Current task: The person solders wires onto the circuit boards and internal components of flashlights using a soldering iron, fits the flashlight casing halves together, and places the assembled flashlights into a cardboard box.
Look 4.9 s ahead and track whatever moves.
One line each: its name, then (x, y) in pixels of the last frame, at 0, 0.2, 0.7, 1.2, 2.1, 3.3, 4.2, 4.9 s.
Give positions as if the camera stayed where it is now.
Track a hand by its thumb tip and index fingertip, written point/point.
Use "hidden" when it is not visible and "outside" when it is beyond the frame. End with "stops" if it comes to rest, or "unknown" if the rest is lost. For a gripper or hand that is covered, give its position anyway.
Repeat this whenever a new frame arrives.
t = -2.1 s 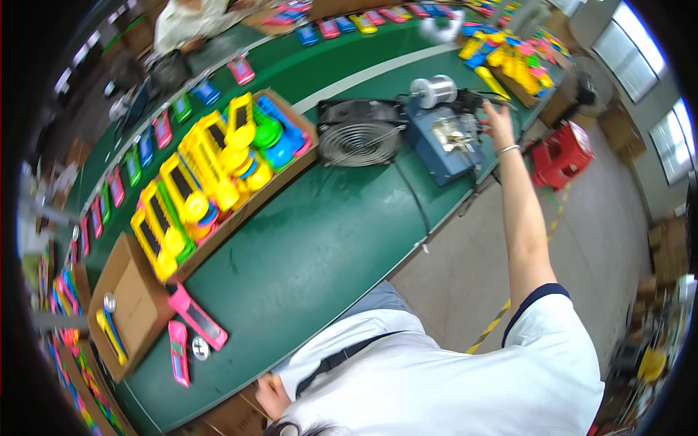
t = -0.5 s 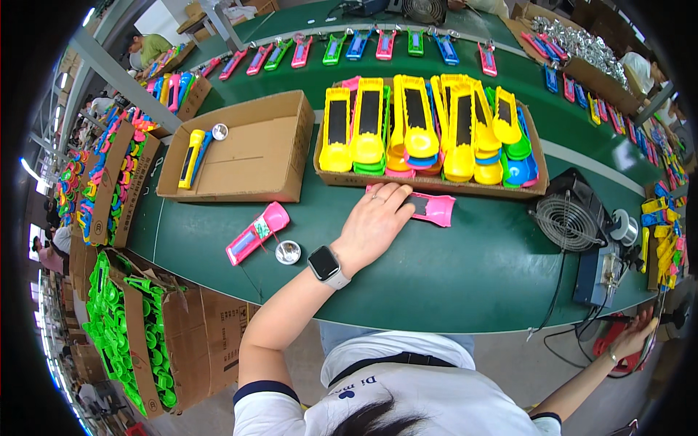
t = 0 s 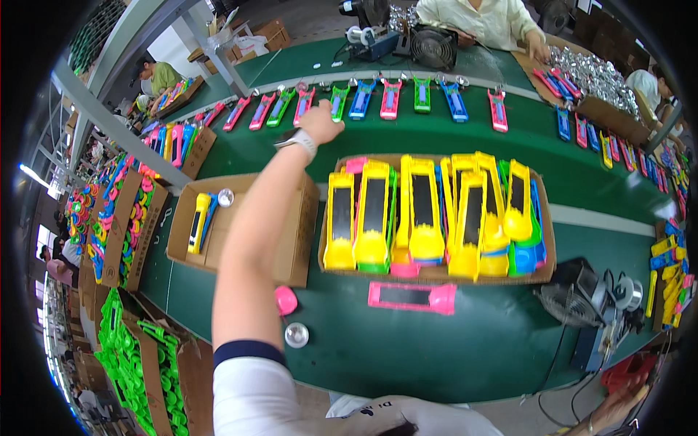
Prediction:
soldering iron with solder feed tube: hidden (652, 376) (630, 394) (531, 369) (494, 338) (474, 340) (499, 339) (502, 337)
green flashlight half with battery and circuit board: (338, 102) (338, 99) (391, 182) (393, 348) stops
left hand: (342, 125)/(326, 107) (344, 125)/(330, 106) (338, 223)/(342, 190) (395, 333)/(406, 319) (413, 334)/(415, 330) (414, 332)/(417, 330) (415, 332)/(418, 330) (416, 338)/(418, 332)

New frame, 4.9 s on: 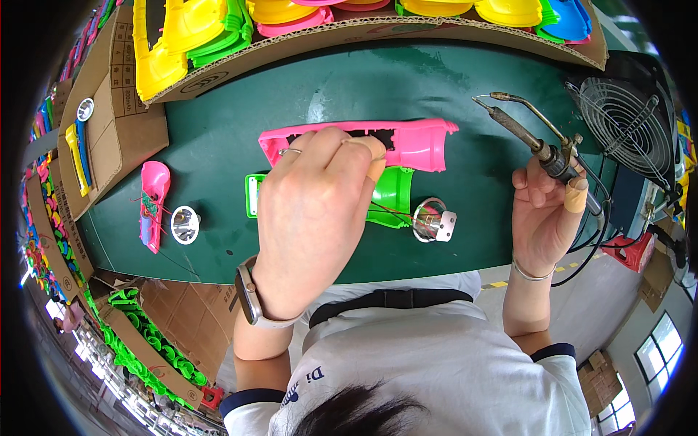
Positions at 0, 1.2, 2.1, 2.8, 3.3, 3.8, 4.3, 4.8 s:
soldering iron with solder feed tube: (554, 161) (465, 154) (421, 173) (427, 171) (471, 166) (491, 168) (525, 194) (499, 217)
pink casing half with black panel: (358, 144) (375, 157) (380, 153) stops
green flashlight half with battery and circuit board: (328, 195) (347, 207) (348, 209) (348, 209) (348, 209) (348, 209) (350, 174) (353, 169)
left hand: (367, 164)/(368, 154) (297, 156)/(294, 146) (301, 155)/(297, 154) (299, 157)/(297, 154) (300, 155)/(295, 153) (305, 172)/(303, 151) (338, 214)/(361, 211) (370, 201)/(369, 190)
right hand: (586, 186)/(566, 148) (489, 166)/(490, 136) (430, 189)/(434, 161) (439, 184)/(446, 154) (493, 174)/(491, 149) (517, 176)/(512, 154) (558, 215)/(541, 183) (527, 238)/(523, 206)

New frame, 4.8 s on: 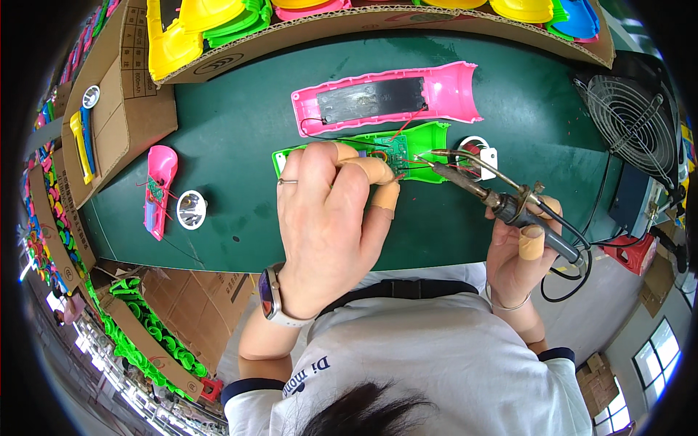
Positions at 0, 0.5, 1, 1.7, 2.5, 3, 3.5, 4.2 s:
soldering iron with solder feed tube: (508, 208) (487, 204) (486, 204) (494, 170) (532, 170) (501, 168) (495, 168) (556, 164)
left hand: (381, 188)/(382, 176) (364, 185)/(367, 175) (362, 183)/(364, 174) (352, 165)/(355, 156) (355, 187)/(369, 181) (360, 177)/(367, 171) (361, 178)/(369, 172) (353, 187)/(371, 173)
right hand: (535, 229)/(531, 198) (500, 217)/(504, 196) (502, 214)/(504, 195) (523, 209)/(513, 164) (561, 195)/(548, 153) (527, 171)/(524, 147) (518, 172)/(513, 151) (582, 181)/(560, 149)

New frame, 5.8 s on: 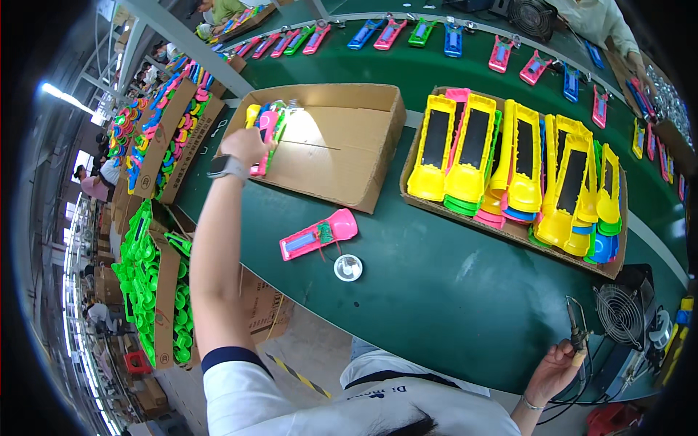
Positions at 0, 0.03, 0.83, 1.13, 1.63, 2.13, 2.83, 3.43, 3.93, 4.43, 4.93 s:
soldering iron with solder feed tube: (577, 337) (576, 337) (576, 341) (574, 345) (585, 347) (582, 349) (559, 330) (552, 322) (527, 336) (524, 334) (532, 342)
pink flashlight half with battery and circuit board: (318, 234) (318, 234) (448, 300) (460, 299) stops
yellow casing half with black panel: (473, 147) (473, 147) (473, 147) (473, 147) (439, 177) (423, 234) (482, 287) stops
left hand: (275, 145)/(256, 139) (277, 140)/(257, 138) (431, 307)/(459, 283) (439, 157)/(472, 154) (423, 179)/(453, 176) (405, 236)/(421, 202) (478, 319)/(491, 310) (474, 291)/(477, 286) stops
right hand: (584, 355)/(578, 342) (583, 355)/(578, 343) (581, 360)/(580, 346) (579, 363)/(580, 349) (588, 365)/(590, 346) (587, 367)/(585, 349) (571, 347)/(571, 327) (564, 335)/(563, 318) (534, 346)/(540, 335) (527, 345)/(533, 332) (534, 353)/(541, 339)

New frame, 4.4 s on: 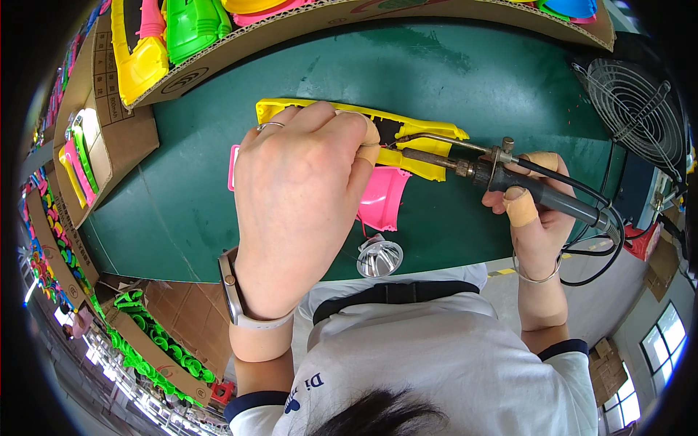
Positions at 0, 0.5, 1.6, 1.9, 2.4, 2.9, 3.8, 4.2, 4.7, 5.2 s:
soldering iron with solder feed tube: (487, 174) (509, 186) (552, 177) (563, 182) (516, 188) (484, 147) (461, 148) (434, 149) (431, 149) (466, 147)
pink flashlight half with battery and circuit board: (320, 184) (320, 184) (320, 184) (320, 184) (320, 184) (353, 189) stops
yellow casing half with black panel: (360, 131) (360, 131) (360, 131) (360, 131) (360, 131) (384, 130) stops
left hand: (357, 147)/(354, 140) (357, 145)/(356, 140) (363, 151)/(357, 141) (317, 223)/(331, 199) (295, 183)/(278, 170) (290, 138)/(293, 126) (299, 131)/(300, 131) stops
right hand: (501, 193)/(504, 166) (519, 207)/(523, 175) (582, 203)/(567, 169) (590, 209)/(576, 173) (561, 216)/(541, 171) (512, 162)/(511, 133) (483, 163)/(485, 133) (455, 167)/(457, 133) (451, 164)/(456, 132) (491, 159)/(487, 134)

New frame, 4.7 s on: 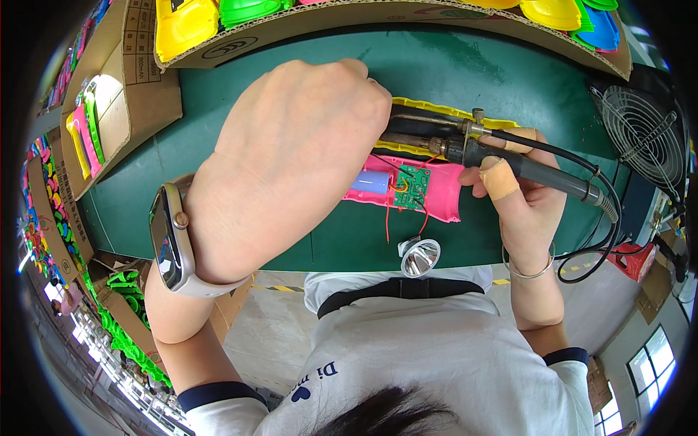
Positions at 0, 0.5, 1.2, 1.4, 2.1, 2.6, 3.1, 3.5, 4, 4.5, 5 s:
soldering iron with solder feed tube: (462, 150) (494, 152) (535, 170) (546, 188) (507, 238) (489, 236) (495, 236) (512, 228) (522, 226) (533, 213) (518, 197)
left hand: (344, 116)/(346, 114) (346, 117)/(346, 114) (351, 126)/(341, 118) (331, 163)/(343, 137) (379, 210)/(386, 197) (372, 212)/(380, 202) (371, 208)/(381, 197) (372, 207)/(382, 197) (378, 192)/(382, 174) (308, 245)/(324, 238) (363, 205)/(384, 201)
right hand: (481, 166)/(485, 137) (516, 165)/(513, 142) (559, 188)/(554, 164) (571, 208)/(561, 180) (534, 255)/(526, 225) (506, 249)/(507, 226) (513, 251)/(513, 228) (536, 243)/(529, 217) (549, 246)/(540, 216) (557, 233)/(547, 200) (546, 208)/(534, 180)

